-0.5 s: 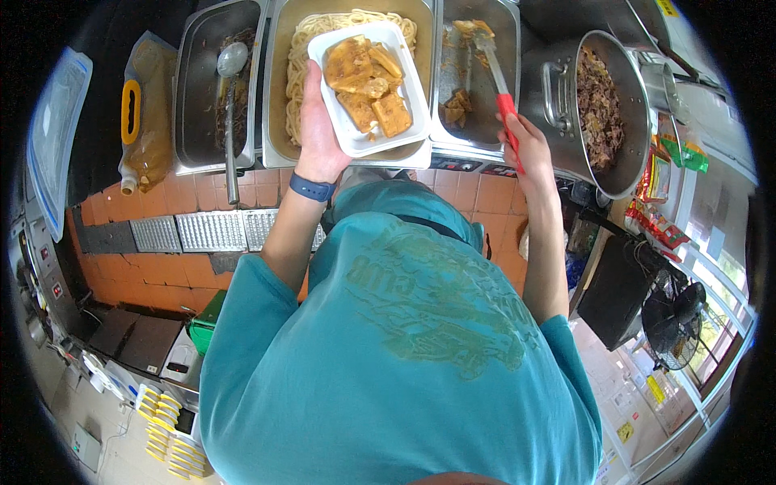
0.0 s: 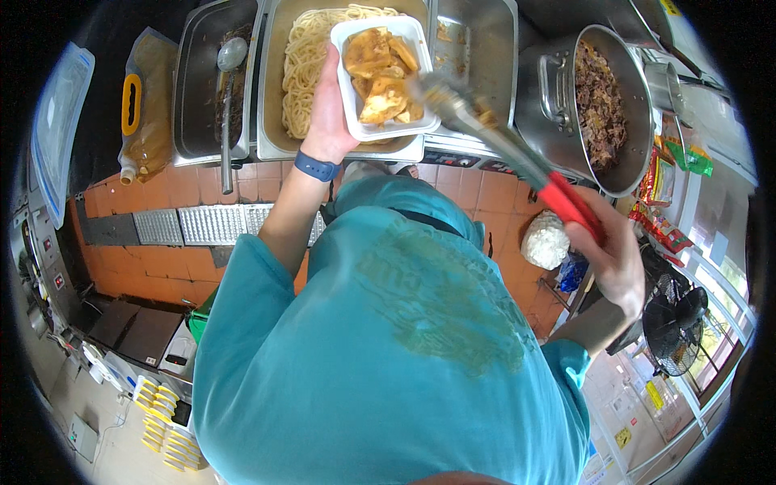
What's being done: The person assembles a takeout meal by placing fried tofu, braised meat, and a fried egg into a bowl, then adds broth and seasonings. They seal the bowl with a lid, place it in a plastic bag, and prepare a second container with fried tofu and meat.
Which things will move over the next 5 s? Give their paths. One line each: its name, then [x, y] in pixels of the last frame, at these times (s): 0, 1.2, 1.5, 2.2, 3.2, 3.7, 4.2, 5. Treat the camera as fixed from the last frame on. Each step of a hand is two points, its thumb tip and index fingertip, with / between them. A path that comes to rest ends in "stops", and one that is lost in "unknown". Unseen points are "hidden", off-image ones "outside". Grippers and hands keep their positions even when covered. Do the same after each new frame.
white takeout container of fried tofu: [384, 78] [355, 96] [359, 101] [366, 98] [386, 89] [348, 82] [364, 101] [370, 95]
red-handled metal tongs: [515, 158] [491, 109] [503, 102] [544, 113] [530, 126] [498, 77] [468, 62] [491, 66]
fried tofu piece with white side: [384, 101] [349, 120] [354, 125] [366, 121] [378, 114] [334, 99] [350, 121] [357, 115]
fried tofu piece: hidden hidden hidden [466, 57] [407, 74] [355, 65] [375, 87] [381, 81]
left hand: [327, 47]/[381, 41] [292, 77]/[339, 61] [298, 79]/[346, 64] [308, 76]/[360, 60] [328, 63]/[380, 52] [288, 67]/[336, 50] [310, 78]/[356, 65] [311, 70]/[361, 59]
right hand: [570, 227]/[571, 194] [521, 121]/[526, 108] [534, 119]/[545, 110] [586, 156]/[583, 149] [573, 194]/[580, 153] [515, 109]/[526, 105] [473, 84]/[488, 86] [497, 89]/[502, 89]

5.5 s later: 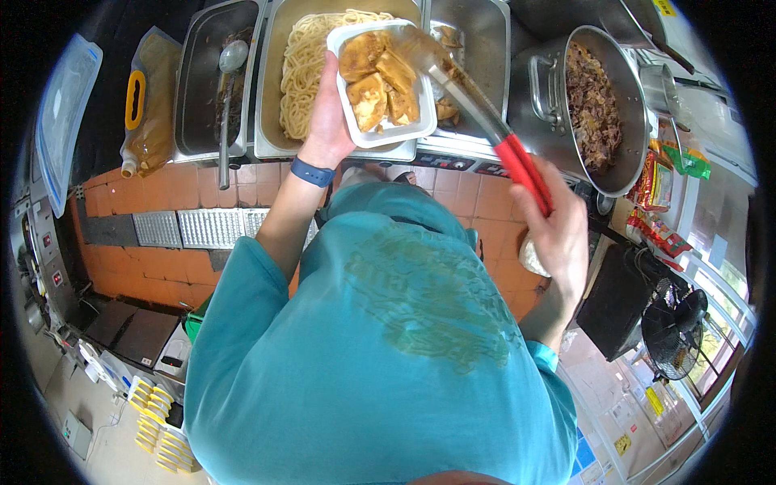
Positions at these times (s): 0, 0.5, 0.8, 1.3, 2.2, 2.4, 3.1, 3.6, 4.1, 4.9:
white takeout container of fried tofu: [382, 82] [357, 85] [382, 92] [491, 82] [526, 27] [530, 6] outside outside outside outside
red-handled metal tongs: [487, 121] [469, 109] [482, 113] hidden hidden hidden hidden hidden hidden hidden
long-handled metal ladle: hidden hidden [669, 48] [633, 25] [639, 22] [661, 38] [697, 73] [704, 86] stops
fried tofu piece with white side: [367, 101] [343, 107] [367, 114] [481, 107] [518, 40] [521, 16] outside outside outside outside
fried tofu piece: [395, 70] [365, 73] [391, 79] [493, 69] [528, 15] outside hidden hidden hidden hidden
left hand: [325, 54]/[377, 48] [297, 69]/[342, 53] [320, 71]/[364, 55] [445, 61]/[468, 43] [498, 2]/outside outside outside outside outside outside
right hand: [522, 188]/[534, 163] [486, 150]/[506, 130] [575, 130]/[577, 122] [652, 36]/[663, 50] [671, 51]/[678, 63] [695, 84]/[698, 97] [732, 149]/[728, 158] [736, 172]/[733, 177] [734, 186]/[734, 182] [736, 163]/[727, 168]

